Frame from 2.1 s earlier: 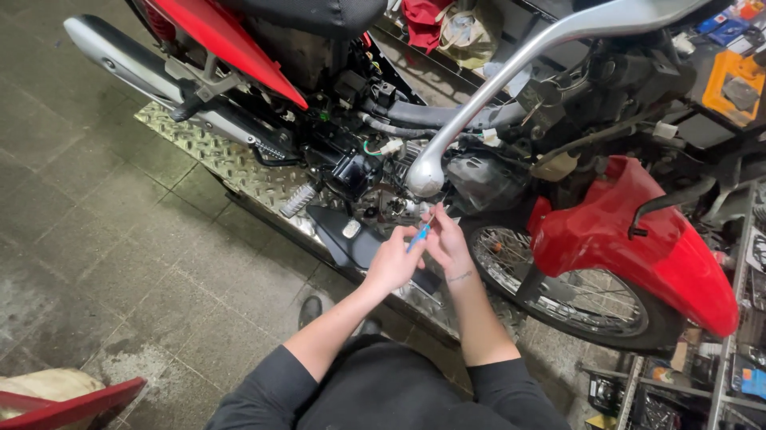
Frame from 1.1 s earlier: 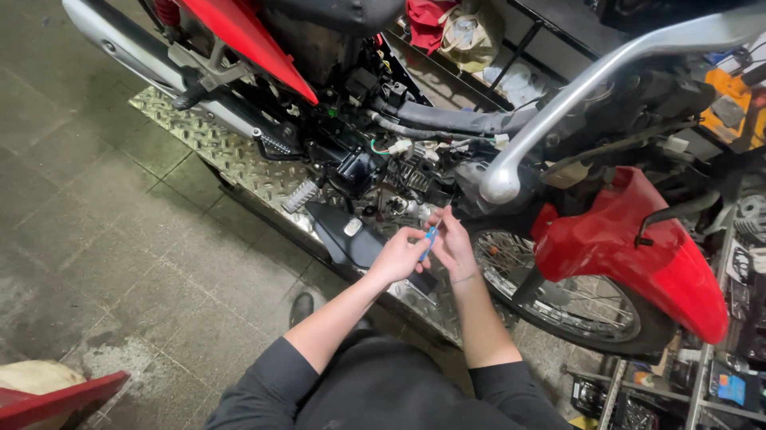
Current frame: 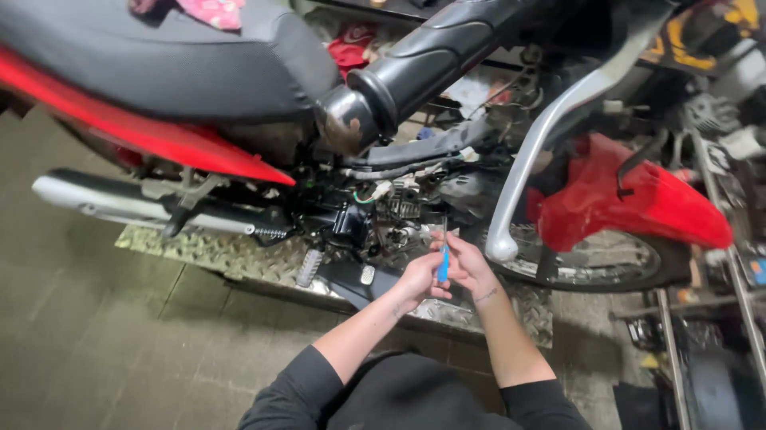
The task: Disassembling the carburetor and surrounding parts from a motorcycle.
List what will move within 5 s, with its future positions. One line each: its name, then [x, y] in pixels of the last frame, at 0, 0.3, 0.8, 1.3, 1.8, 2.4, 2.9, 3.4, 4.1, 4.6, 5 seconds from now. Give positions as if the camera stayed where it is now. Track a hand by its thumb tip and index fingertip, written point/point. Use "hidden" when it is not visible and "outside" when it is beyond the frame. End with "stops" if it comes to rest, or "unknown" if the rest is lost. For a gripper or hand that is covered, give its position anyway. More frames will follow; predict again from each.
blue-handled screwdriver: [444, 250] [435, 247] [447, 288] [491, 212] [476, 203] [479, 203] [476, 205] [472, 204] [421, 260] [423, 251] [419, 249]
left hand: [441, 254]/[451, 257] [427, 236]/[426, 239] [428, 207]/[413, 177] [426, 208]/[413, 185] [420, 207]/[412, 178] [426, 210]/[407, 186] [426, 206]/[405, 188] [419, 204]/[412, 177] [423, 209]/[413, 182] stops
right hand: [450, 231]/[436, 235] [438, 232]/[434, 240] [443, 283]/[437, 291] [450, 208]/[497, 201] [454, 203]/[500, 185] [454, 202]/[501, 184] [456, 202]/[502, 183] [453, 201]/[502, 184] [421, 258]/[417, 257] [422, 247]/[416, 244] [423, 244]/[416, 242]

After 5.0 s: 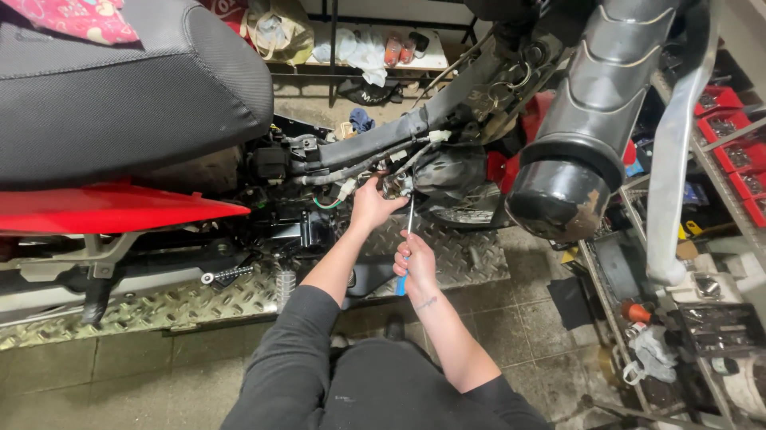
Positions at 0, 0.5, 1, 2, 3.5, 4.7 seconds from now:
blue-handled screwdriver: [408, 239] [422, 270] [432, 248] [430, 240] [431, 241] [437, 250]
right hand: [411, 233]/[402, 233] [425, 271]/[417, 259] [434, 245]/[422, 241] [432, 238]/[421, 236] [432, 237]/[421, 236] [440, 251]/[430, 248]

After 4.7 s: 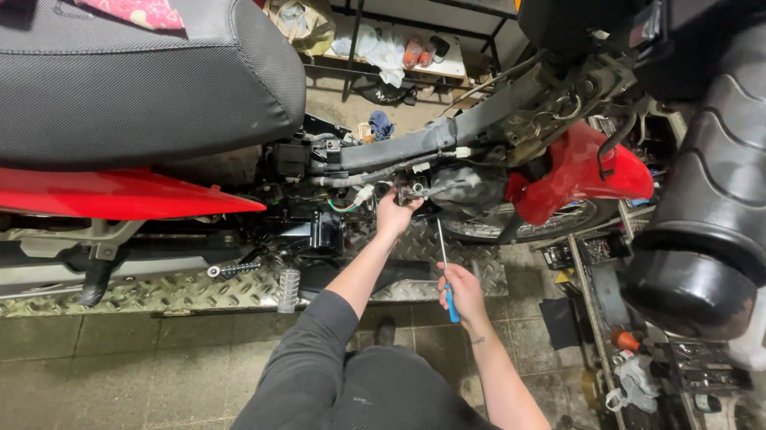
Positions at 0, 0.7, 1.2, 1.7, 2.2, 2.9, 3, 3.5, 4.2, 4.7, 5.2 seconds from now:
blue-handled screwdriver: [445, 269] [432, 260] [434, 260] [433, 259] [434, 261] [433, 259] stops
left hand: [421, 200]/[411, 193] [420, 213]/[396, 197] [432, 234]/[428, 234] [432, 235]/[429, 234] [433, 236]/[429, 235] [430, 231]/[432, 232] [430, 230]/[432, 232] [429, 229]/[432, 232] [436, 231]/[431, 231] [429, 227]/[429, 228] [425, 223]/[426, 221]
right hand: [448, 271]/[438, 266] [434, 259]/[424, 254] [437, 255]/[426, 251] [438, 256]/[425, 252] [438, 257]/[424, 252] [437, 257]/[425, 254] [437, 255]/[426, 253] [436, 255]/[425, 252] [432, 256]/[427, 255] [433, 279]/[424, 275] [433, 280]/[419, 277]

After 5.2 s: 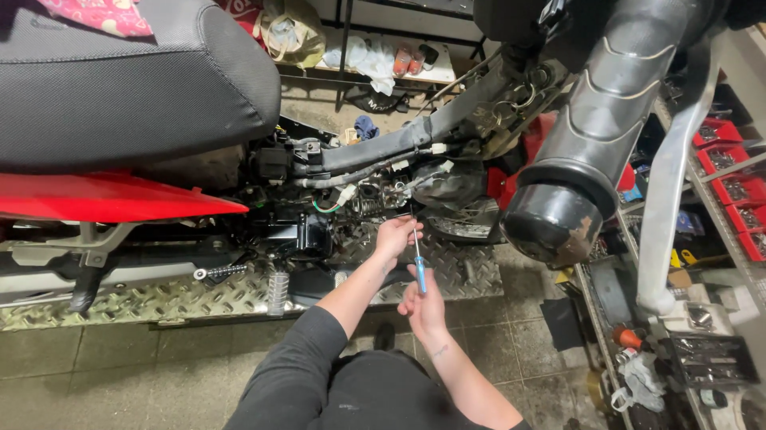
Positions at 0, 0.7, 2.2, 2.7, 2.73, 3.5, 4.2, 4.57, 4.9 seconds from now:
blue-handled screwdriver: [418, 250] [419, 253] [435, 262] hidden hidden hidden hidden [449, 219] [455, 220]
left hand: [412, 220]/[415, 218] [414, 220]/[415, 216] [399, 202]/[373, 188] [401, 199]/[381, 180] [401, 199]/[381, 181] [401, 197]/[385, 191] [401, 208]/[381, 189] [406, 210]/[377, 200] [402, 210]/[377, 178]
right hand: [421, 273]/[408, 272] [424, 274]/[413, 269] [455, 283]/[453, 274] [468, 236]/[455, 238] [467, 234]/[454, 235] [477, 255]/[482, 249] [429, 207]/[454, 197] [419, 210]/[453, 195] [417, 219]/[427, 206]

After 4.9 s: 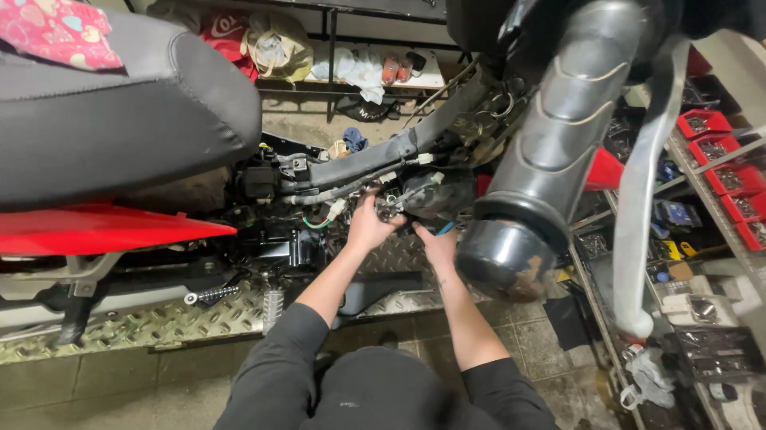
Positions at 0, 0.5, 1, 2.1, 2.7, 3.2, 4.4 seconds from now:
blue-handled screwdriver: [451, 225] [450, 226] [453, 221] [456, 221] [458, 218] [446, 311] [439, 278]
left hand: [398, 217]/[372, 186] [392, 217]/[387, 186] [392, 216]/[386, 186] [397, 222]/[383, 197] [398, 221]/[387, 193] [404, 218]/[398, 192] [405, 213]/[392, 201]
right hand: [414, 225]/[423, 211] [415, 224]/[422, 213] [415, 222]/[423, 218] [408, 208]/[443, 206] [419, 212]/[454, 212] [435, 306]/[442, 304] [439, 289]/[445, 280]

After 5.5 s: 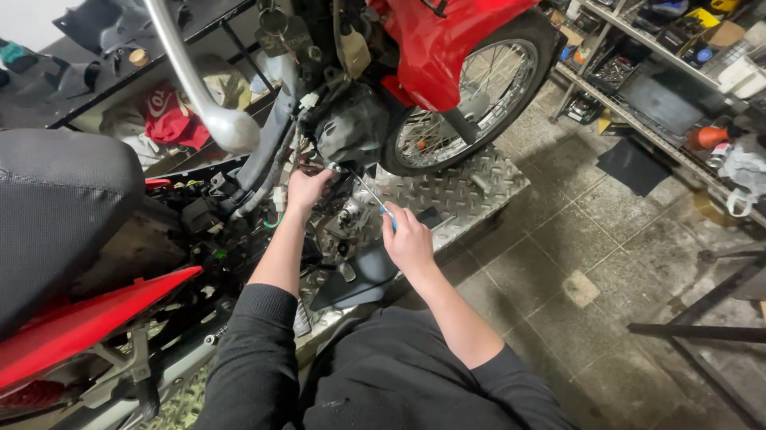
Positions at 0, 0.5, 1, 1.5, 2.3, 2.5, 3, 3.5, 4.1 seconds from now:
blue-handled screwdriver: [382, 207] [384, 205] [384, 210] [402, 243] [414, 263] [414, 260] [424, 151] [403, 129] [389, 128]
metal carburetor: [314, 166] [318, 169] [320, 164] [320, 161] [321, 156] [322, 159] [331, 162] [332, 157] [319, 158]
left hand: [332, 171]/[329, 174] [335, 171]/[332, 172] [340, 173]/[326, 165] [337, 171]/[320, 157] [333, 165]/[314, 151] [335, 172]/[313, 150] [340, 172]/[328, 151] [340, 167]/[324, 148] [331, 161]/[308, 147]
right hand: [385, 216]/[387, 205] [386, 213]/[389, 203] [399, 230]/[400, 216] [420, 261]/[417, 252] [426, 273]/[422, 269] [426, 269]/[424, 263] [379, 170]/[404, 164] [357, 146]/[383, 135] [348, 143]/[375, 129]

